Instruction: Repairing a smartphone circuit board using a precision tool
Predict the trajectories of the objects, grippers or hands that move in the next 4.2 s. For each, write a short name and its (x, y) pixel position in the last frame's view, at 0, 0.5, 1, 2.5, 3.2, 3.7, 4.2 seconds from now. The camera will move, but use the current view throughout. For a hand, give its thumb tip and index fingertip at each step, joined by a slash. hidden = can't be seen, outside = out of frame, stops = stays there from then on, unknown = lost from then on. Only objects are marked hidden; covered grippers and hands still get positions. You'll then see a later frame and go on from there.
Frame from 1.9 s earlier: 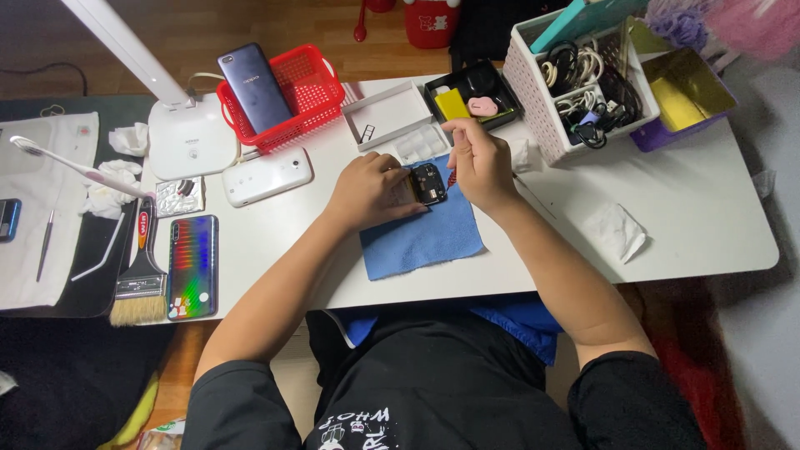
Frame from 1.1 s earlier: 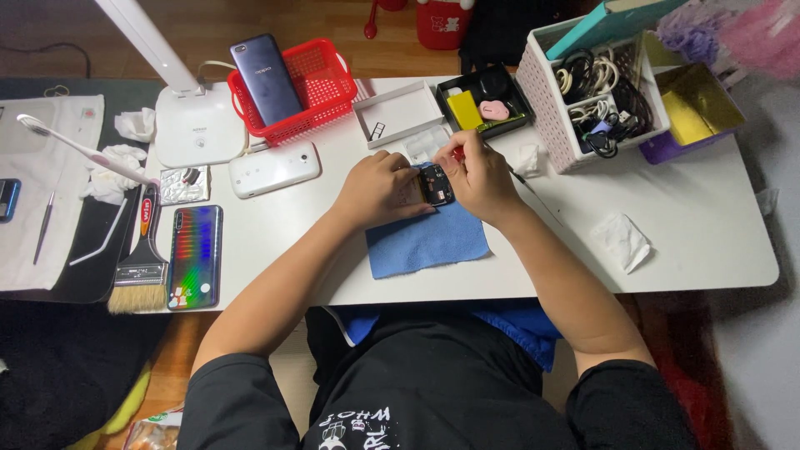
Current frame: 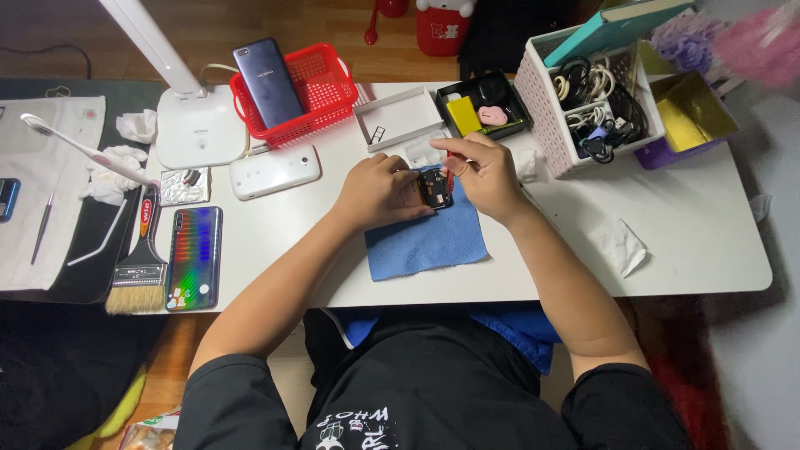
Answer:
red precision screwdriver: (450, 175) (452, 174) (452, 172) (450, 158) stops
right hand: (447, 155)/(437, 142) (446, 154)/(442, 134) (450, 149)/(441, 131) (435, 160)/(435, 133) (443, 154)/(435, 133) (437, 161)/(433, 139) (427, 165)/(429, 141)

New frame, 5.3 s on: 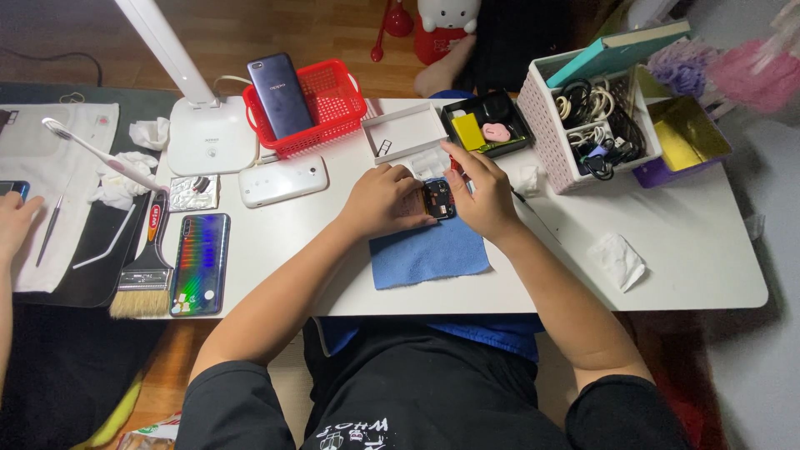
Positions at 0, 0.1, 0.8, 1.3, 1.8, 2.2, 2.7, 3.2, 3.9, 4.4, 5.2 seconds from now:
red precision screwdriver: (455, 170) (455, 170) (455, 171) (457, 170) (455, 170) (455, 169) (454, 169) (456, 181) (455, 183) stops
right hand: (448, 166)/(442, 140) (447, 166)/(441, 141) (447, 168)/(440, 142) (451, 169)/(443, 143) (447, 168)/(439, 141) (447, 167)/(439, 142) (448, 167)/(438, 141) (440, 178)/(444, 156) (456, 160)/(446, 146) (448, 166)/(452, 147) (449, 165)/(452, 147)

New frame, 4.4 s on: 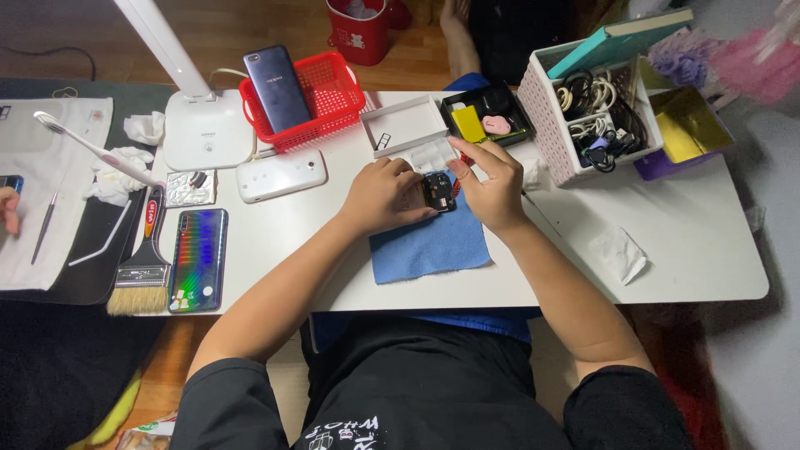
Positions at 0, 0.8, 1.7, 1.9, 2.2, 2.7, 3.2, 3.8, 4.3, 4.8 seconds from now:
right hand: (448, 157)/(452, 138) (450, 157)/(452, 138) (449, 160)/(449, 143) (449, 160)/(448, 144) (446, 161)/(446, 145) (441, 168)/(440, 149) (443, 163)/(443, 142) (442, 166)/(437, 149) (451, 159)/(441, 145) (444, 163)/(444, 149)

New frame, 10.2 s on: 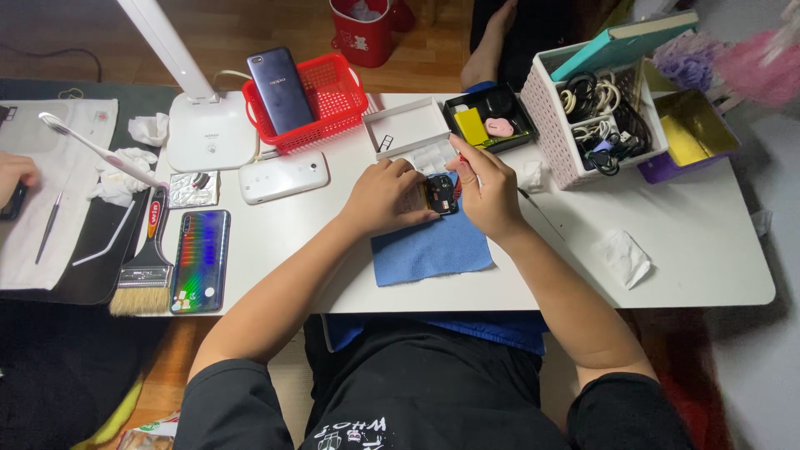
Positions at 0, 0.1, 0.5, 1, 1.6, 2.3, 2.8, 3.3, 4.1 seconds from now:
red precision screwdriver: (460, 177) (462, 168) (458, 179) (458, 179) (458, 178) (459, 169) (460, 168) (459, 170) (460, 200)
right hand: (458, 158)/(451, 138) (450, 161)/(450, 137) (457, 159)/(447, 139) (456, 160)/(446, 142) (459, 161)/(447, 143) (444, 168)/(446, 143) (446, 166)/(448, 142) (446, 164)/(444, 141) (453, 215)/(459, 204)

